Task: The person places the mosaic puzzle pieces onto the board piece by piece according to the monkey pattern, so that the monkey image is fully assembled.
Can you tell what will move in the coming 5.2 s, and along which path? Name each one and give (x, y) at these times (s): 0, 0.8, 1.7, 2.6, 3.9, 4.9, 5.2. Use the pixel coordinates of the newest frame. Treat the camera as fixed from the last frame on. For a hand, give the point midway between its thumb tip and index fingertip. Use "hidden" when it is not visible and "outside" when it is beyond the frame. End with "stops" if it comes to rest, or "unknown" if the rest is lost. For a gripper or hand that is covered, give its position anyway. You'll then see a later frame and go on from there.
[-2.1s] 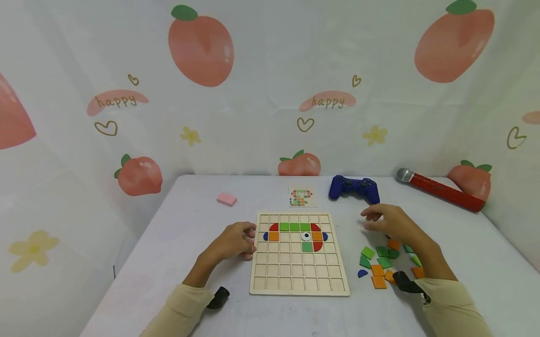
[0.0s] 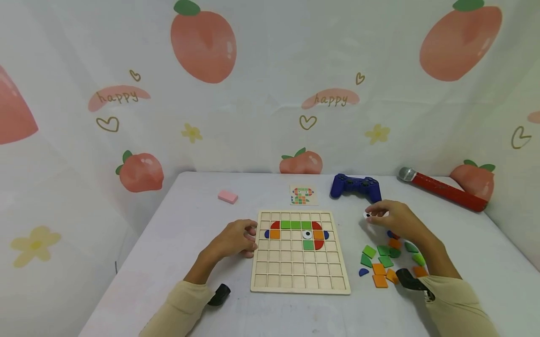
white round eye piece: (367, 215) (321, 226) (285, 233) stops
right hand: (364, 218) (318, 229) (281, 236) (282, 236) (380, 230) (398, 233) (400, 235)

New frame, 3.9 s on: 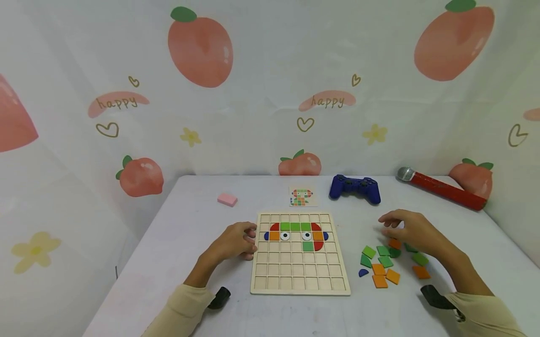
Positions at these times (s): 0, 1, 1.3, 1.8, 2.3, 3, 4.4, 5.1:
red quarter-circle piece: hidden (398, 233) (399, 233) (397, 232) (369, 230) (314, 237) (274, 245) (274, 246)
right hand: (379, 230) (397, 233) (399, 235) (397, 235) (366, 234) (310, 239) (272, 249) (271, 249)

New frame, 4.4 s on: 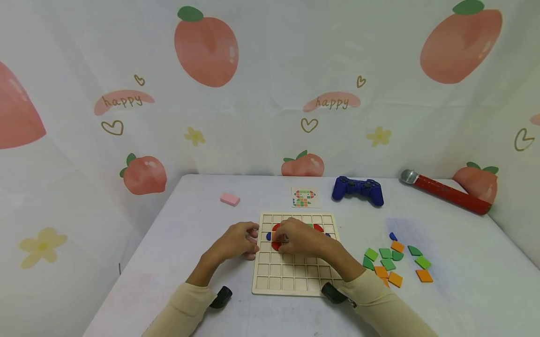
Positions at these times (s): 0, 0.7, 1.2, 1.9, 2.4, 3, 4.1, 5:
light green square piece: (371, 254) (371, 254) (371, 254) (371, 254) (371, 254) (372, 252) (337, 243) (292, 244)
right hand: (274, 249) (274, 249) (294, 245) (351, 244) (366, 255) (371, 256) (333, 247) (290, 249)

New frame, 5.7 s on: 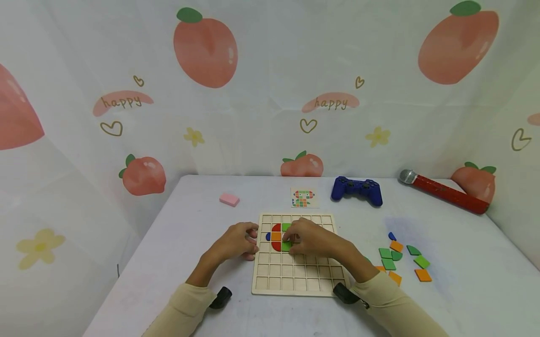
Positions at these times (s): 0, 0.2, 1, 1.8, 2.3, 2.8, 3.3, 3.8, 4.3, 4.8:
orange square piece: (397, 246) (397, 246) (397, 246) (397, 246) (397, 246) (398, 245) (398, 244) (377, 243) (341, 245) (312, 250)
right hand: (284, 251) (284, 251) (310, 248) (374, 245) (393, 245) (398, 246) (399, 247) (374, 247) (337, 249) (308, 254)

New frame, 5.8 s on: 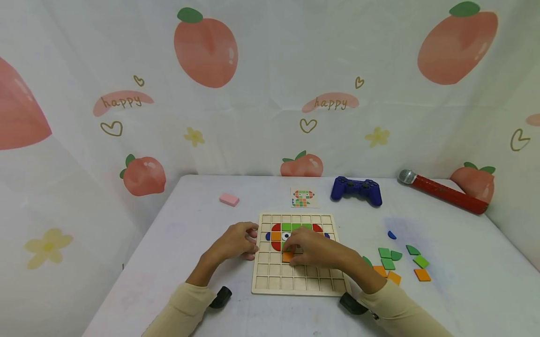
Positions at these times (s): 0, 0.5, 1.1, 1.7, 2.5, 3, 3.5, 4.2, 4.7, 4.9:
orange square piece: (380, 270) (380, 270) hidden hidden (378, 270) (378, 266) (377, 263) (344, 257) (319, 258) (312, 259)
right hand: (284, 261) (285, 261) (294, 259) (340, 260) (375, 268) (375, 268) (375, 267) (340, 261) (315, 262) (308, 263)

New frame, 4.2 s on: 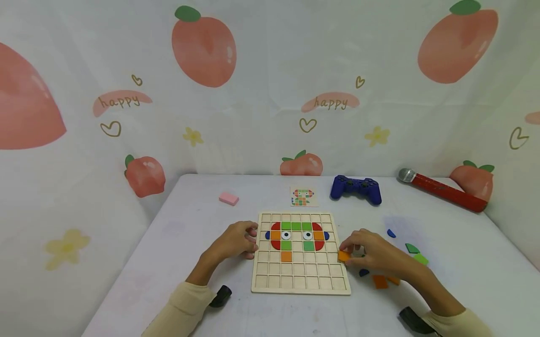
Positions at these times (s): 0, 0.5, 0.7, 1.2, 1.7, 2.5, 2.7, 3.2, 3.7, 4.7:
orange square piece: (343, 256) (319, 257) (311, 258) (301, 258) stops
right hand: (340, 260) (315, 261) (308, 262) (297, 261) (295, 262) (299, 260) (305, 262) (338, 265) (376, 272) (393, 280)

